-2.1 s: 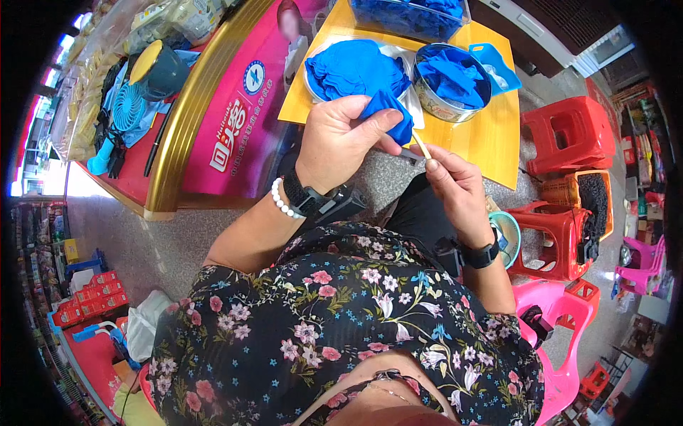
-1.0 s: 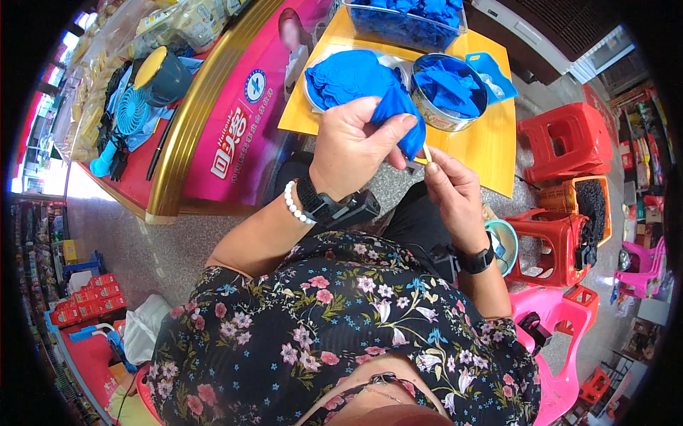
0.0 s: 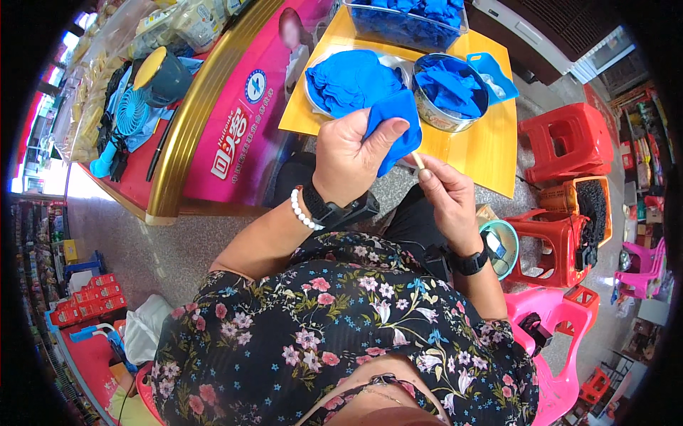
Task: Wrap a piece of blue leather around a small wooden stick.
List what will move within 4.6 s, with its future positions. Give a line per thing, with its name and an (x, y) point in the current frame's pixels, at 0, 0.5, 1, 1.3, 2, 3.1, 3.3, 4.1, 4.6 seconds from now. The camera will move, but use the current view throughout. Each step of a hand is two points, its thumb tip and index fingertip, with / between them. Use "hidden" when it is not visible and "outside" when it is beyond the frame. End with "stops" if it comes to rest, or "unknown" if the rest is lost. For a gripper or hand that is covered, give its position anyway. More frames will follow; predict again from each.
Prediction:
blue leather piece: (395, 126) (397, 119) (385, 148) (391, 135) (399, 105) (394, 131) (397, 128) (393, 133) (403, 132)
small wooden stick: (416, 158) (426, 139) (424, 147) (422, 139) (420, 142) (421, 149) (423, 148) (425, 148) (425, 159)
left hand: (402, 125)/(395, 131) (389, 110)/(397, 113) (359, 83)/(386, 115) (377, 117)/(385, 109) (382, 121)/(373, 84) (398, 122)/(401, 111) (402, 126)/(404, 127) (382, 109)/(381, 128) (393, 112)/(378, 131)
right hand: (424, 169)/(413, 153) (436, 159)/(426, 144) (442, 165)/(439, 144) (445, 165)/(443, 146) (437, 164)/(430, 148) (432, 164)/(426, 150) (431, 162)/(425, 146) (433, 166)/(425, 150) (434, 174)/(414, 167)

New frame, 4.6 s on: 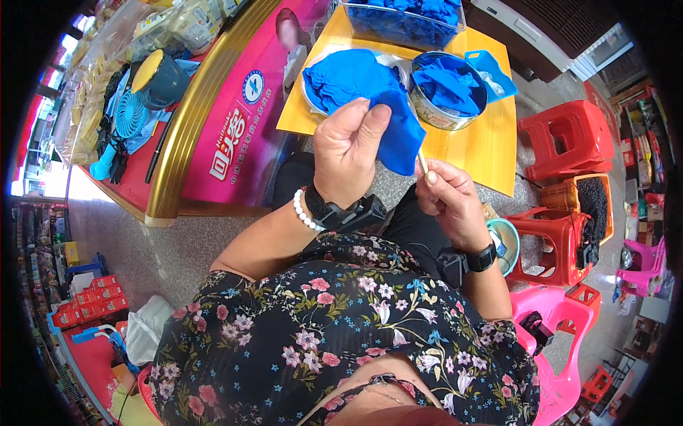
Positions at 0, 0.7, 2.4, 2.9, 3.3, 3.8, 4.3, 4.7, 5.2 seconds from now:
blue leather piece: (399, 132) (397, 135) (389, 139) (386, 141) (392, 142) (388, 136) (396, 129) stops
left hand: (388, 113)/(374, 132) (381, 104)/(390, 98) (409, 137)/(407, 136) (411, 133)/(410, 127) (416, 136)/(413, 131) (380, 111)/(384, 133) (381, 114)/(388, 111) (383, 118)/(394, 114) (376, 115)/(388, 112)
right hand: (431, 174)/(411, 168) (431, 169)/(422, 156) (422, 181)/(408, 173) (421, 178)/(407, 166) (419, 171)/(407, 159) (421, 173)/(403, 164) (428, 165)/(414, 153) (423, 172)/(408, 161) (424, 177)/(407, 171)

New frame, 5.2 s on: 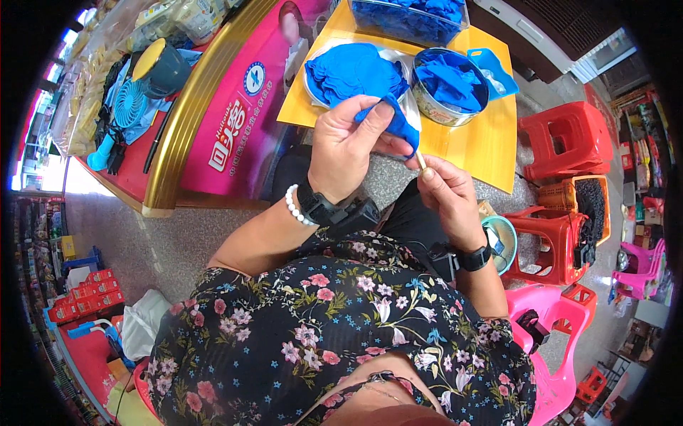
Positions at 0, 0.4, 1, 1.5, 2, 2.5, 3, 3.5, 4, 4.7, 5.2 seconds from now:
blue leather piece: (400, 122) (405, 130) (396, 115) (410, 121) (400, 119) (401, 118) (403, 121) (397, 129) (405, 129) (400, 126) (402, 137)
left hand: (381, 106)/(392, 104) (384, 112)/(398, 104) (377, 91)/(393, 93) (395, 105)/(406, 104) (389, 94)/(399, 100) (390, 96)/(403, 98) (398, 100)/(408, 100) (400, 111)/(408, 109) (402, 110)/(402, 119) (424, 131)/(418, 124) (410, 134)/(390, 147)

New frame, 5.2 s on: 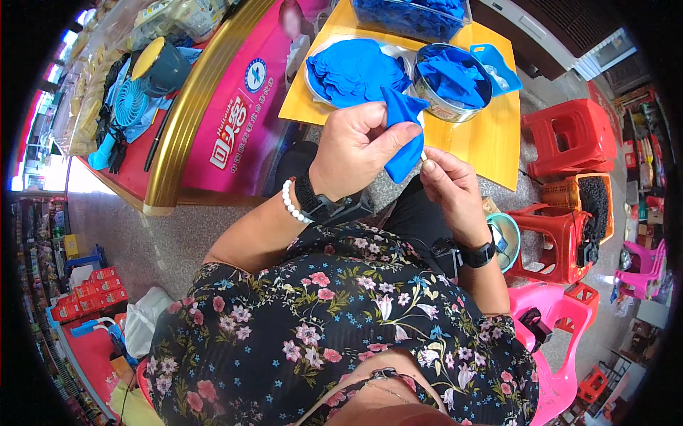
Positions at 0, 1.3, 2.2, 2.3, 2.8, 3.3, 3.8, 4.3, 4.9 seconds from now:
blue leather piece: (404, 133) (405, 123) (412, 132) (414, 127) (414, 119) (387, 83) (387, 80) (387, 79) (401, 94)
small wooden stick: (424, 155) (426, 149) (481, 108) (479, 111) (460, 104) (451, 98) (410, 129) (410, 132) (428, 127)
left hand: (412, 130)/(392, 144) (395, 103)/(394, 110) (368, 88)/(389, 85) (384, 100)/(409, 107) (394, 102)/(420, 120) (365, 86)/(382, 89) (365, 81)/(378, 81) (363, 80)/(381, 82) (395, 107)/(406, 116)
right hand: (428, 162)/(414, 151) (430, 154)/(413, 146) (445, 139)/(450, 132) (448, 138)/(449, 132) (444, 133)/(442, 128) (460, 136)/(450, 119) (436, 166)/(429, 149) (433, 164)/(426, 148) (436, 150)/(425, 139)

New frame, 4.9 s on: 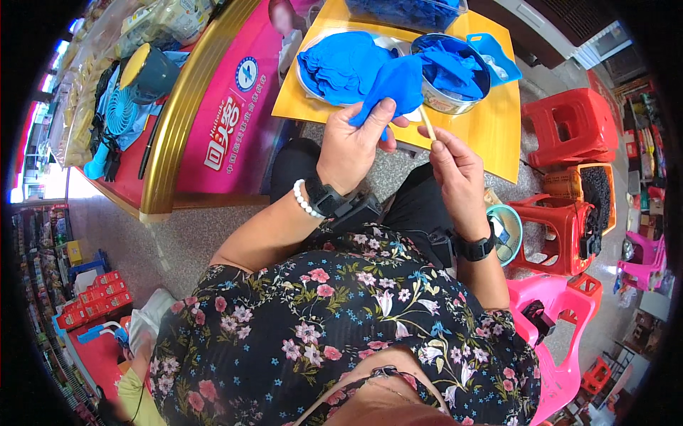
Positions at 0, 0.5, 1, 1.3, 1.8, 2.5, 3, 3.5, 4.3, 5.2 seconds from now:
blue leather piece: (396, 88) (398, 96) (393, 107) (389, 105) (400, 118) (387, 121) (370, 150) (405, 134) (391, 138) (386, 126)
small wooden stick: (426, 121) (426, 127) (424, 129) (423, 129) (425, 136) (418, 132) (408, 159) (436, 152) (420, 149) (423, 145)
left hand: (389, 102)/(402, 111) (398, 117)/(399, 143) (400, 127)/(409, 149) (382, 119)/(386, 98) (386, 118)/(370, 131) (374, 83)/(383, 79) (395, 114)/(392, 117) (347, 70)/(398, 80) (391, 126)/(372, 144) (374, 111)/(357, 139)
right hand: (434, 145)/(423, 133) (432, 147)/(422, 133) (431, 149)/(423, 136) (436, 150)/(430, 135) (433, 153)/(418, 145) (432, 147)/(423, 135) (434, 166)/(426, 154) (448, 168)/(429, 164) (430, 160)/(413, 152) (431, 162)/(413, 154)

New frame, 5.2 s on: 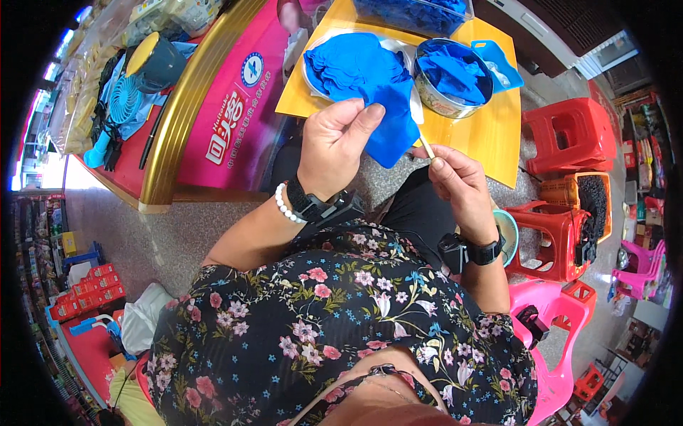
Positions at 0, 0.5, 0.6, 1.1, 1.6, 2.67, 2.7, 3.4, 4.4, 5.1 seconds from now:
blue leather piece: (392, 126) (401, 119) (406, 122) (396, 112) (396, 156) (421, 118) (424, 116) (418, 123) (358, 90) hidden
small wooden stick: (426, 146) (425, 144) (427, 151) (449, 110) (444, 109) (483, 122) (483, 121) (476, 115) (438, 67) (443, 131)
left hand: (381, 111)/(363, 137) (397, 111)/(396, 108) (404, 118)/(403, 118) (388, 102)/(391, 105) (387, 84)/(391, 88) (384, 137)/(398, 140) (384, 139)/(398, 144) (396, 128)/(401, 109) (345, 91)/(342, 79) (376, 72)/(358, 49)
right hand: (433, 163)/(416, 154) (429, 157)/(411, 151) (431, 152)/(414, 144) (435, 154)/(427, 139) (416, 153)/(417, 151) (459, 131)/(452, 117) (463, 128)/(455, 113) (446, 123)/(449, 128) (449, 88)/(454, 86) (460, 149)/(455, 133)

